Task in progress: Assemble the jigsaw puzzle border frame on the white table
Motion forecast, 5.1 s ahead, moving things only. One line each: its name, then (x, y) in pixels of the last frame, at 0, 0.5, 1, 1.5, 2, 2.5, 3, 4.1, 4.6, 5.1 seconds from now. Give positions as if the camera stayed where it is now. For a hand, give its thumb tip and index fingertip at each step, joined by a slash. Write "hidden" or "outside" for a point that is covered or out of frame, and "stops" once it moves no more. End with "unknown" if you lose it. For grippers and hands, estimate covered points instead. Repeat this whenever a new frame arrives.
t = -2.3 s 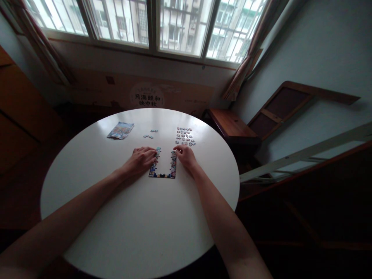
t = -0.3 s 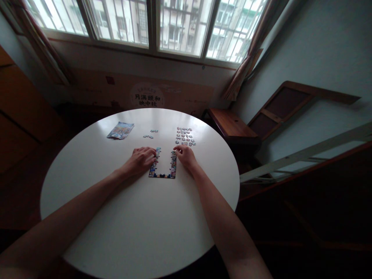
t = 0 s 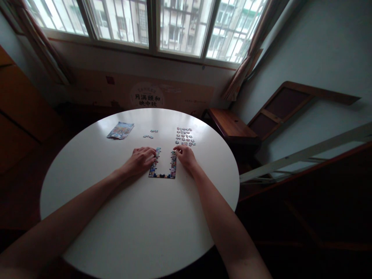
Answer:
left hand: (155, 159)/(157, 157) (155, 159)/(157, 157) (155, 159)/(156, 157) (155, 159)/(156, 157) (155, 158)/(156, 157) (155, 158)/(156, 157) (155, 159)/(155, 158) (149, 133)/(151, 130) (153, 134)/(152, 132) (153, 131)/(152, 130)

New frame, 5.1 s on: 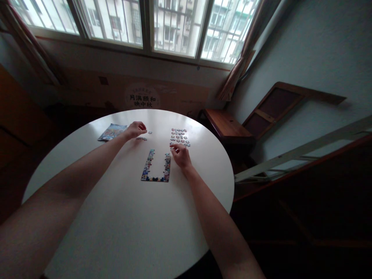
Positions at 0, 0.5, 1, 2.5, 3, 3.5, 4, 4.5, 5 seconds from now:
small blue jigsaw edge piece: (146, 132) (166, 145) (169, 149) stops
left hand: (147, 133)/(146, 132) (169, 146)/(165, 144) (162, 169)/(165, 161) (162, 181)/(171, 165) (162, 181)/(171, 165) (162, 181)/(171, 165) (162, 180)/(171, 165) (162, 179)/(169, 165) (150, 155)/(152, 152)

